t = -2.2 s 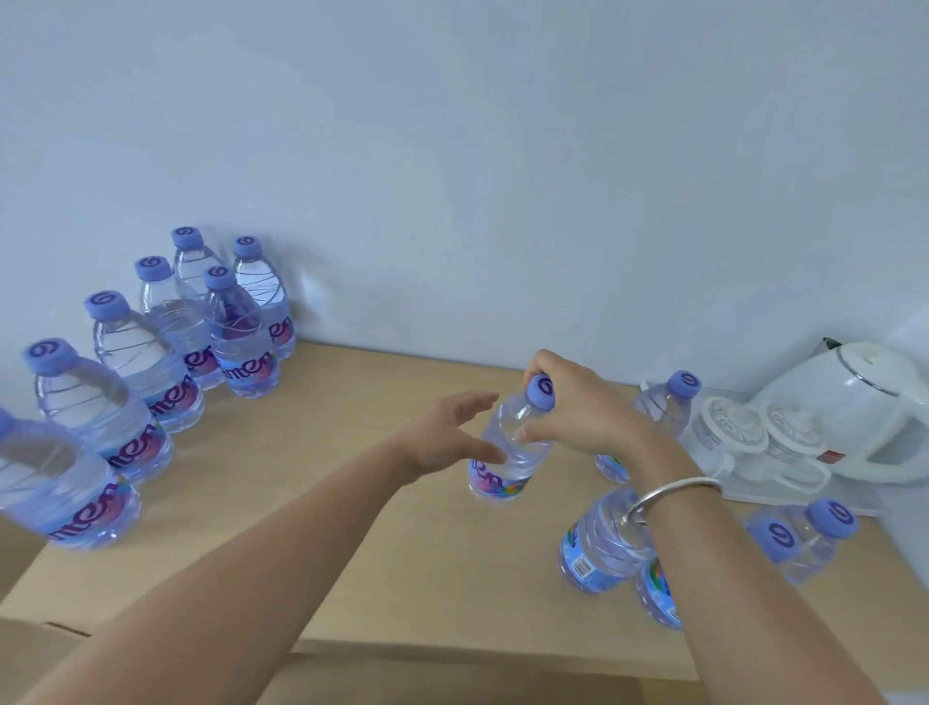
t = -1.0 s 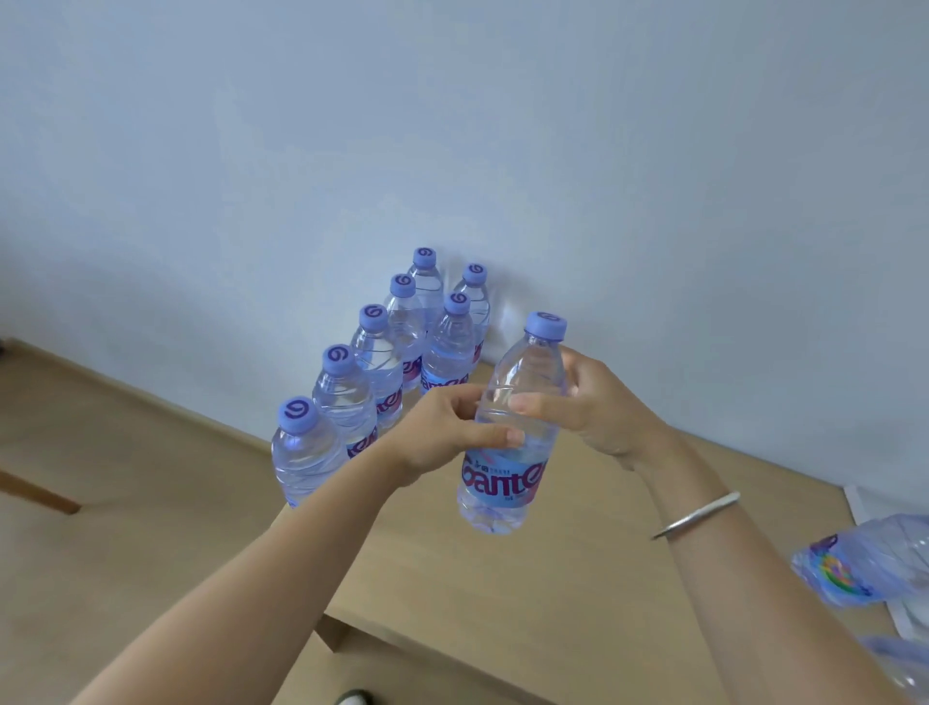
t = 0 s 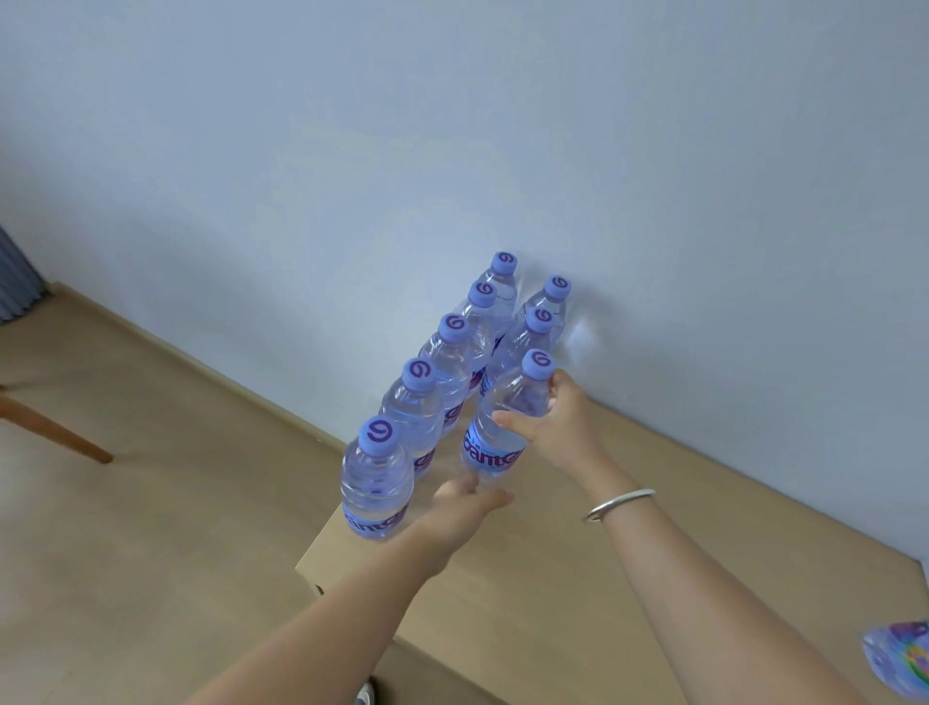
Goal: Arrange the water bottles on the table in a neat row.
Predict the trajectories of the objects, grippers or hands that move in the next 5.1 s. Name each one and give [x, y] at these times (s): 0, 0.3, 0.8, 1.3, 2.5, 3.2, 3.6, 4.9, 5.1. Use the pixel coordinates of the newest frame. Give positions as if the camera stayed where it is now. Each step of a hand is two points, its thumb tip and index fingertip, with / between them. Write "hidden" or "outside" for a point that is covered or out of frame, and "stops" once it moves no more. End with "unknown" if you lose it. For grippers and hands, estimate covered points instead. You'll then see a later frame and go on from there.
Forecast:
clear water bottle with purple cap: [508, 416] [490, 411] [496, 406] [495, 396] stops
clear water bottle with purple cap: hidden hidden hidden hidden outside [903, 664] [777, 622] [505, 461] [483, 454]
left hand: [512, 488]/[489, 463] [508, 478]/[493, 458] [513, 471]/[504, 449] [546, 497]/[514, 466] outside outside/[790, 649] outside/[745, 691] [456, 534]/[465, 520] [447, 526]/[458, 518]
right hand: [490, 413]/[517, 377] [472, 410]/[499, 371] [484, 410]/[503, 364] [503, 423]/[535, 368] outside [918, 582]/[918, 595] [817, 550]/[773, 515] [492, 436]/[523, 406] [464, 440]/[497, 412]

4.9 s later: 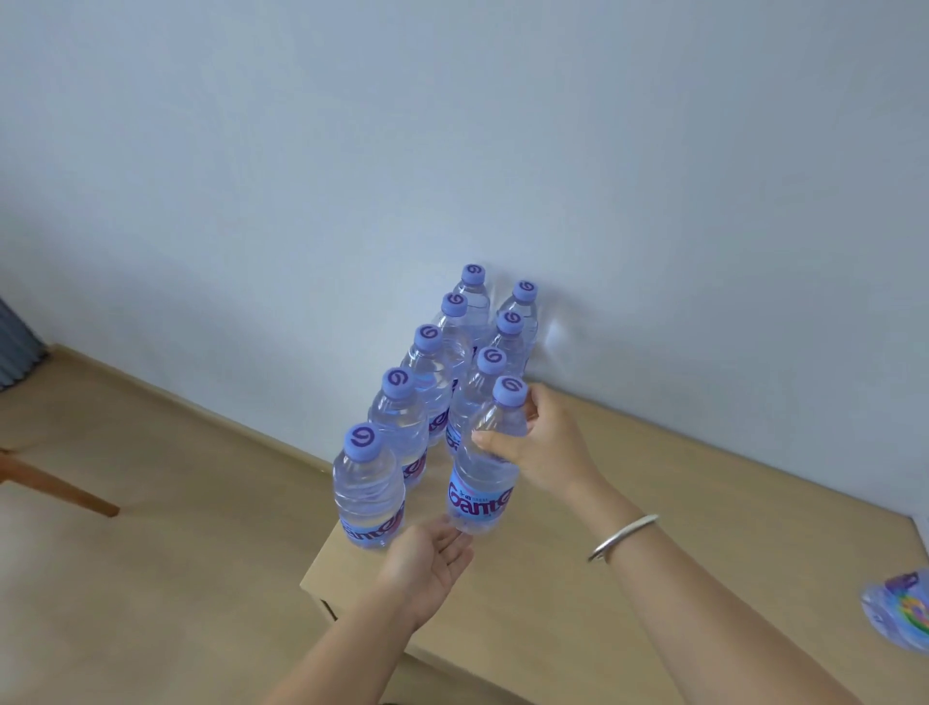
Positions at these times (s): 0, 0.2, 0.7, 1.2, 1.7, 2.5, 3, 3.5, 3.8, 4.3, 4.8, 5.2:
clear water bottle with purple cap: [489, 458] [468, 453] [456, 454] [459, 463] [459, 463] [456, 453] [451, 459] stops
clear water bottle with purple cap: outside outside outside outside outside outside outside outside outside outside [917, 653] [801, 563]
left hand: [452, 535]/[461, 521] [443, 528]/[452, 519] [444, 531]/[442, 507] [485, 541]/[481, 517] [447, 547]/[432, 517] [450, 528]/[447, 512] [564, 528]/[563, 499] [891, 699]/[868, 639] outside outside outside/[896, 663] [803, 701]/[745, 587]
right hand: [472, 433]/[500, 403] [447, 441]/[477, 411] [433, 445]/[460, 408] [580, 467]/[597, 443] [488, 462]/[500, 408] [455, 450]/[470, 414] [631, 477]/[644, 440] outside outside outside outside [920, 553]/[919, 540]

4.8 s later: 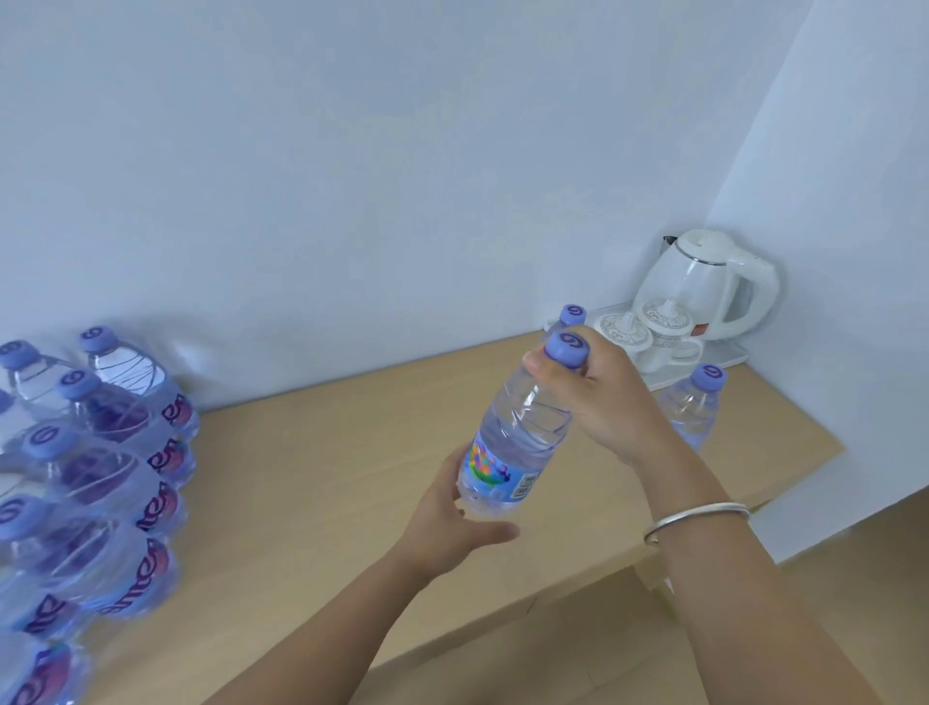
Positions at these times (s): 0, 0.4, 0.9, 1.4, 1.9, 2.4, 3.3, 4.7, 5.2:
clear water bottle with purple cap: [520, 427] [381, 437] [235, 465] [110, 469] [125, 432] [158, 410] [205, 388] [201, 374] [201, 374]
left hand: [519, 533]/[494, 448] [426, 529]/[377, 475] [310, 576]/[280, 498] [247, 548]/[161, 508] [229, 514]/[201, 465] [257, 474]/[207, 453] [258, 449]/[248, 435] [254, 432]/[253, 425] [422, 433]/[422, 421]
right hand: [524, 354]/[541, 368] [380, 387]/[407, 372] [235, 432]/[264, 393] [102, 467]/[131, 400] [153, 422]/[142, 369] [165, 412]/[157, 381] [190, 396]/[197, 362] [227, 364]/[241, 330] [445, 362]/[458, 337]

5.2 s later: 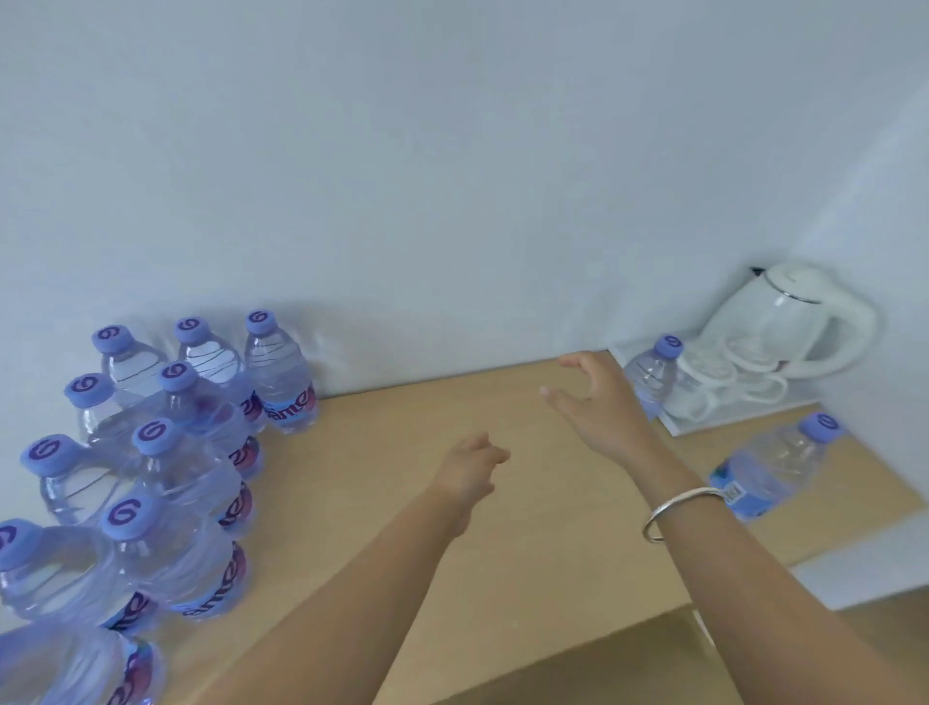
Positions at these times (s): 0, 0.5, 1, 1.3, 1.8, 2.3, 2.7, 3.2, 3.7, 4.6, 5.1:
clear water bottle with purple cap: [769, 468] [769, 468] [762, 469] [731, 459] [582, 429] [472, 454] [397, 452] [314, 469] [267, 465] [276, 428] [276, 414]
left hand: [505, 454]/[504, 442] [637, 506]/[636, 494] [617, 507]/[593, 482] [625, 525]/[592, 475] [587, 519]/[552, 460] [493, 581]/[497, 529] [427, 563]/[403, 523] [359, 577]/[356, 535] [327, 557]/[305, 521] [320, 481]/[313, 457] [315, 474]/[296, 450]
right hand: [543, 385]/[555, 360] [781, 446]/[812, 445] [754, 438]/[793, 430] [727, 419]/[759, 415] [568, 370]/[597, 373] [465, 408]/[452, 379] [364, 416]/[393, 370] [279, 428]/[294, 378] [240, 444]/[246, 384] [258, 435]/[264, 383] [268, 418]/[267, 366]

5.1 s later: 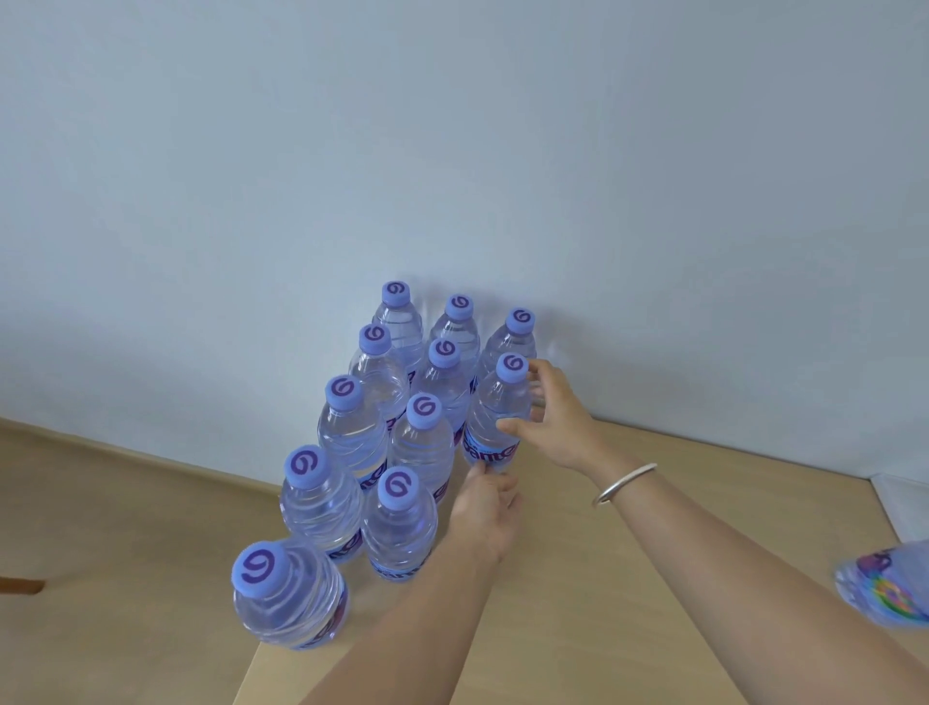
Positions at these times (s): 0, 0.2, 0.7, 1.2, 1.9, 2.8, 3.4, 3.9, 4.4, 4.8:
clear water bottle with purple cap: [887, 584] [887, 584] [887, 584] [887, 584] outside [777, 568] [645, 540] [550, 526] [507, 496] [488, 479]
left hand: [512, 488]/[492, 449] [512, 489]/[492, 449] [543, 506]/[521, 466] [720, 604]/[689, 546] [768, 637]/[728, 582] [751, 700]/[708, 607] [662, 697]/[627, 614] [570, 639]/[514, 567] [529, 621]/[475, 539] [528, 585]/[478, 519]
right hand: [496, 419]/[510, 366] [497, 418]/[512, 365] [555, 443]/[584, 382] outside outside [865, 592]/[847, 554] [650, 517]/[634, 490] [541, 489]/[552, 464] [473, 473]/[501, 423] [458, 470]/[489, 426]

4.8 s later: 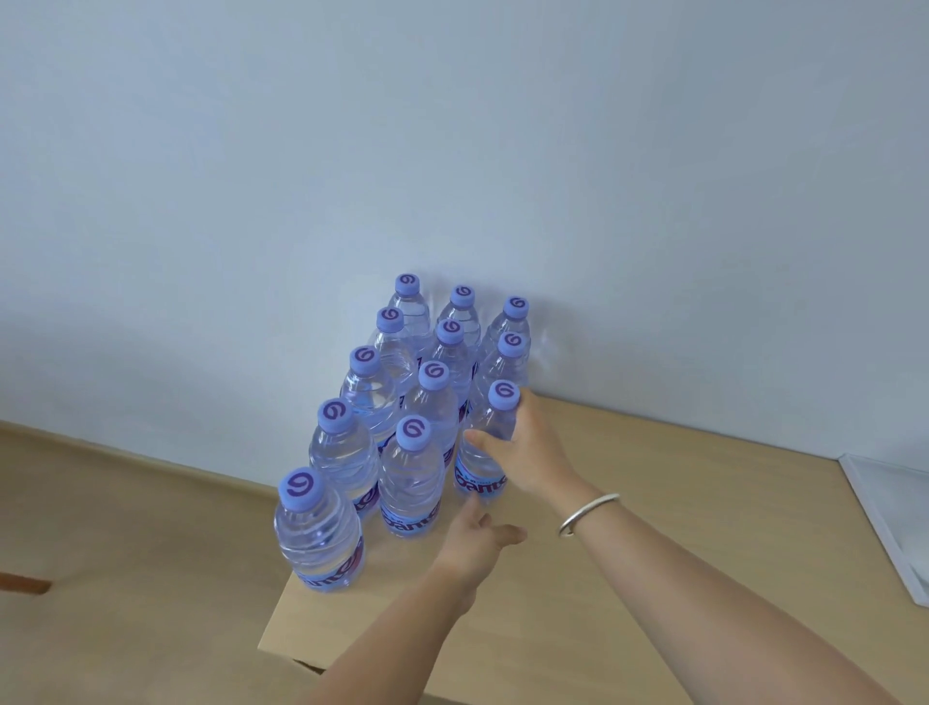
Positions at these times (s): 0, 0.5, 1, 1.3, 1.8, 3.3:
clear water bottle with purple cap: [318, 531] [318, 531] [318, 531] [318, 531] [327, 528] [484, 504]
left hand: [525, 534]/[480, 485] [513, 522]/[492, 479] [470, 581]/[438, 532] [374, 640]/[353, 599] [343, 621]/[311, 557] [478, 600]/[466, 546]
right hand: [464, 429]/[490, 395] [463, 427]/[490, 381] [441, 425]/[482, 363] [315, 535]/[315, 444] [291, 530]/[315, 480] [470, 496]/[480, 456]

